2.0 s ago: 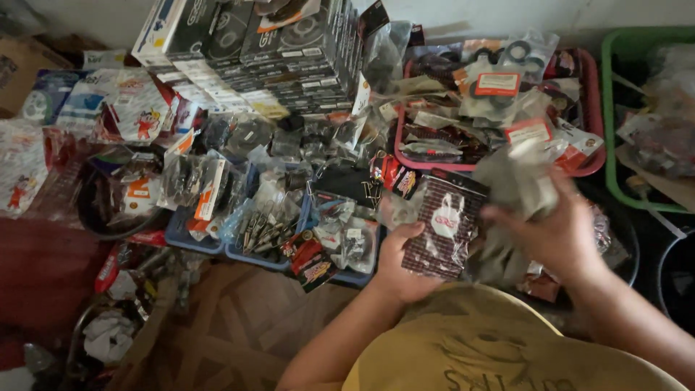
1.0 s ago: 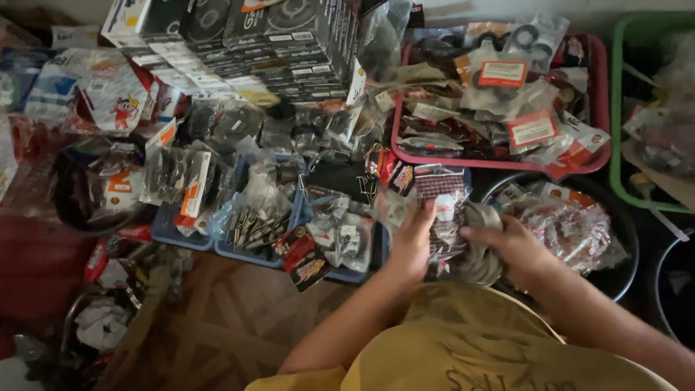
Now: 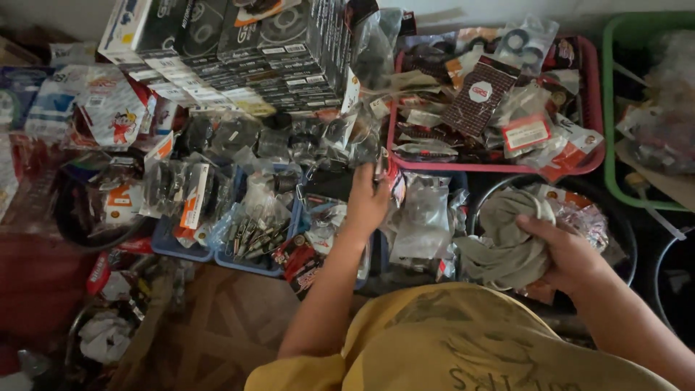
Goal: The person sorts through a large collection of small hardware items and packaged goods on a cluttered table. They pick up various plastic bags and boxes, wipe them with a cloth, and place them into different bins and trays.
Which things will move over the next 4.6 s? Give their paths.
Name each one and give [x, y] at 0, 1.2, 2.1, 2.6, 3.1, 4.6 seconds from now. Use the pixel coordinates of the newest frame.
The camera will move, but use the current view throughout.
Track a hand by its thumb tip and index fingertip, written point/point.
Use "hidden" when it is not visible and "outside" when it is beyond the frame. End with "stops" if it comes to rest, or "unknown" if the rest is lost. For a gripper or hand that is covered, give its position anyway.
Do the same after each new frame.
grey wiping cloth: [506, 239] [483, 239] [492, 201] [504, 215] [503, 148] [538, 226]
red and black header parts packet: [391, 180] [438, 224] [441, 250] [463, 237] [512, 75] hidden
left hand: [385, 181]/[378, 168] [423, 209]/[424, 195] [425, 219]/[455, 215] [438, 213]/[463, 205] [441, 249]/[430, 213] [319, 259]/[302, 228]
right hand: [531, 220]/[517, 219] [466, 227]/[469, 197] [482, 225]/[493, 198] [502, 230]/[510, 213] [542, 118]/[530, 128] [569, 196]/[546, 182]

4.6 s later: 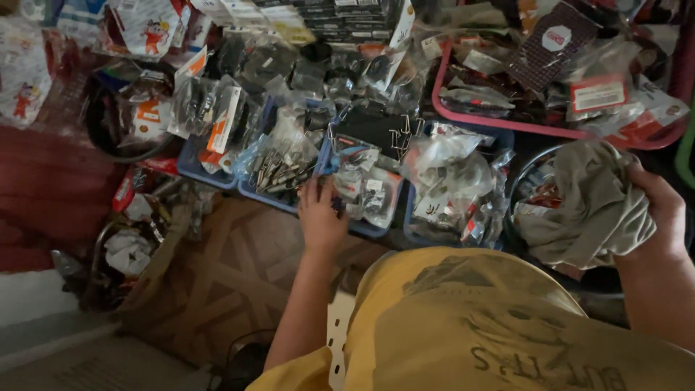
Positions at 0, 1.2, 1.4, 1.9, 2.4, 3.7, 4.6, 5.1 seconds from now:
grey wiping cloth: [592, 204] [527, 187] [554, 191] [517, 192] [570, 193] [690, 105] [576, 156] [506, 203]
red and black header packet with clear barcoded back: [329, 201] [501, 189] [517, 177] [520, 170] [579, 141] [578, 45] stops
clear parts bag with blue and red print: [350, 157] [350, 157] [350, 157] [350, 157] [350, 157] [431, 141] [504, 201] [496, 198]
left hand: [344, 212]/[330, 178] [494, 193]/[497, 136] [503, 192]/[497, 146] [495, 200]/[504, 188] [417, 171]/[424, 157] [432, 160]/[429, 148] [467, 199]/[483, 214] [439, 188]/[500, 218]
right hand: [639, 174]/[613, 156] [519, 219]/[532, 175] [539, 204]/[554, 176] [534, 226]/[531, 195] [596, 169]/[614, 151] [606, 155]/[646, 119] [554, 186]/[600, 145] [520, 215]/[515, 192]

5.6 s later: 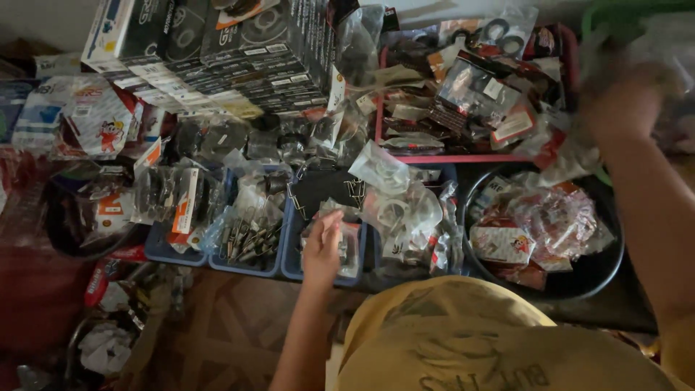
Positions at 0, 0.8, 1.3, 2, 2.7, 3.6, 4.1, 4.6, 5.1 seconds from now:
grey wiping cloth: [592, 114] [531, 161] [532, 153] [593, 186] [430, 232] [475, 206] [447, 220] [493, 200] [504, 226]
clear parts bag with blue and red print: [556, 150] [536, 131] [533, 130] stops
small orange and white parts packet: [343, 245] [343, 245] [334, 232] [318, 230] hidden [412, 184] [414, 231] [455, 234] [314, 205]
left hand: [337, 230]/[340, 215] [341, 245]/[330, 232] [344, 248]/[329, 227] [319, 235]/[301, 207] [429, 236]/[415, 199] [383, 202]/[363, 180] [402, 215]/[414, 211] [465, 257]/[464, 230] [329, 199]/[315, 191]
right hand: [597, 95]/[618, 75] [561, 186]/[543, 175] [528, 161]/[530, 162] [595, 169]/[590, 181] [450, 256]/[415, 215] [444, 219]/[457, 181] [437, 255]/[436, 197] [480, 198]/[491, 169] [514, 203]/[517, 186]

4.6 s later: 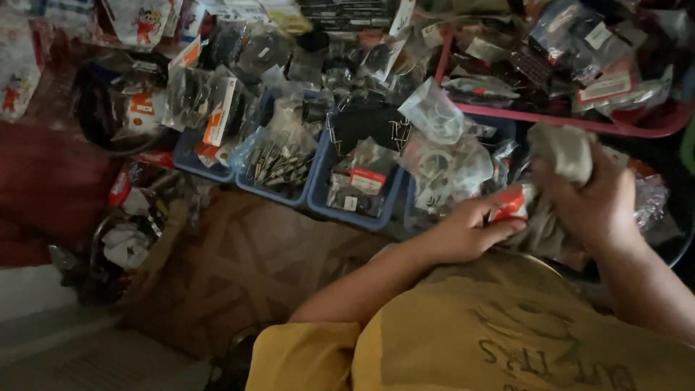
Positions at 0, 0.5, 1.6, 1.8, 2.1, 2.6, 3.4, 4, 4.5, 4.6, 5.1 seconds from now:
grey wiping cloth: [558, 174] [558, 206] [565, 203] [575, 180] [506, 178] [525, 187] [483, 187] [519, 184] [539, 134] [541, 155] [588, 168]
small orange and white parts packet: [513, 203] [359, 151] [347, 144] stops
red and black header parts packet: hidden hidden [286, 156] [375, 162] [405, 167] [474, 178] [477, 142] [479, 131] outside stops
left hand: [513, 230]/[517, 202] [368, 150]/[354, 140] [301, 167]/[297, 158] [367, 179]/[366, 159] [440, 183]/[453, 172] [448, 188]/[476, 169] [451, 163]/[475, 161] [437, 176]/[438, 164] [354, 199]/[340, 179] [355, 199]/[339, 173] [342, 191]/[336, 181]
right hand: [544, 169]/[565, 138] [577, 181]/[585, 163] [584, 177]/[587, 160] [589, 164]/[592, 125] [462, 218]/[437, 183] [508, 213]/[521, 189] [481, 233]/[474, 188] [500, 152]/[527, 149] [565, 110]/[558, 123] [574, 132]/[561, 139] [634, 153]/[612, 151]

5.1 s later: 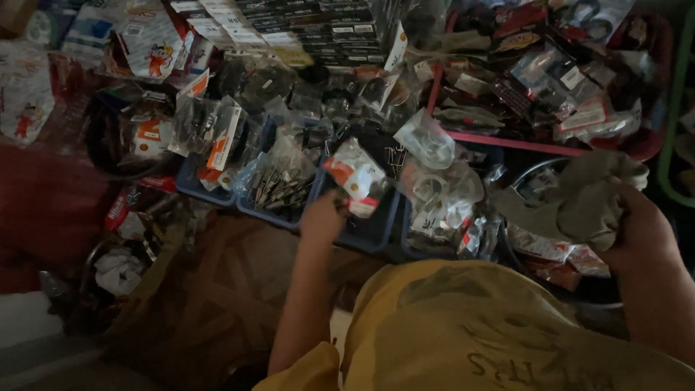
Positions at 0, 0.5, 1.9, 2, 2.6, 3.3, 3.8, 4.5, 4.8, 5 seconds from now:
grey wiping cloth: [581, 198] [574, 184] [590, 186] [527, 209] [548, 200] [538, 214] [534, 218] [541, 218] [549, 214] [552, 192]
small orange and white parts packet: [354, 171] [354, 171] [354, 171] [354, 171] [354, 171] [361, 193] [364, 199] [361, 218] stops
red and black printed parts packet: [343, 206] [355, 174] [454, 203] [457, 206] [528, 119] hidden hidden hidden hidden hidden
clear bag of black rings with red label: [366, 202] [366, 202] [366, 202] [366, 202] [366, 202] [366, 202] [366, 202] [324, 193] [330, 180] [359, 165]
left hand: [344, 211]/[338, 201] [345, 189]/[339, 175] [445, 207]/[458, 205] [459, 215]/[474, 205] [393, 193]/[395, 178] [367, 221]/[351, 196] [367, 211]/[361, 190] [324, 194]/[306, 178] [323, 185]/[317, 183] [350, 177]/[346, 171]
right hand: [624, 185]/[604, 182] [594, 182]/[592, 162] [558, 214]/[569, 204] [541, 236]/[531, 221] [568, 188]/[563, 160] [571, 255]/[560, 197] [563, 257]/[551, 204] [565, 201]/[551, 202] [594, 190]/[569, 192] [586, 185]/[588, 174]

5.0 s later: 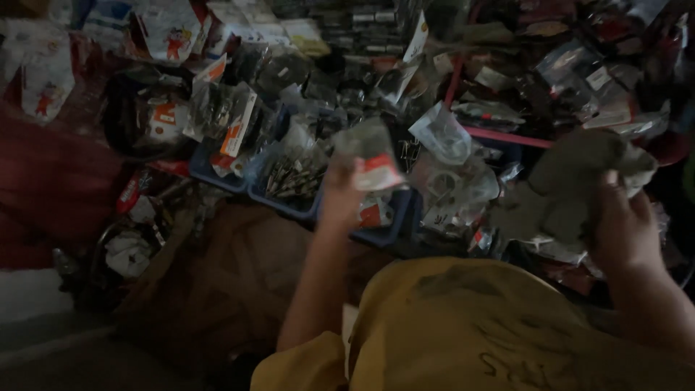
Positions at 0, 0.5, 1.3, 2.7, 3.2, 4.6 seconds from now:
grey wiping cloth: [570, 187] [550, 155] [533, 192] [629, 210] [621, 192] [533, 220]
clear bag of black rings with red label: [369, 155] [502, 225] [499, 229] [582, 74] stops
left hand: [359, 167]/[355, 162] [483, 225]/[474, 218] [498, 203]/[508, 202] [434, 216]/[438, 208] [464, 227]/[473, 213] [465, 178]/[494, 173]
right hand: [608, 181]/[609, 169] [548, 175]/[546, 149] [490, 240]/[532, 219] [638, 208]/[652, 187] [624, 190]/[632, 168] [522, 241]/[518, 204]

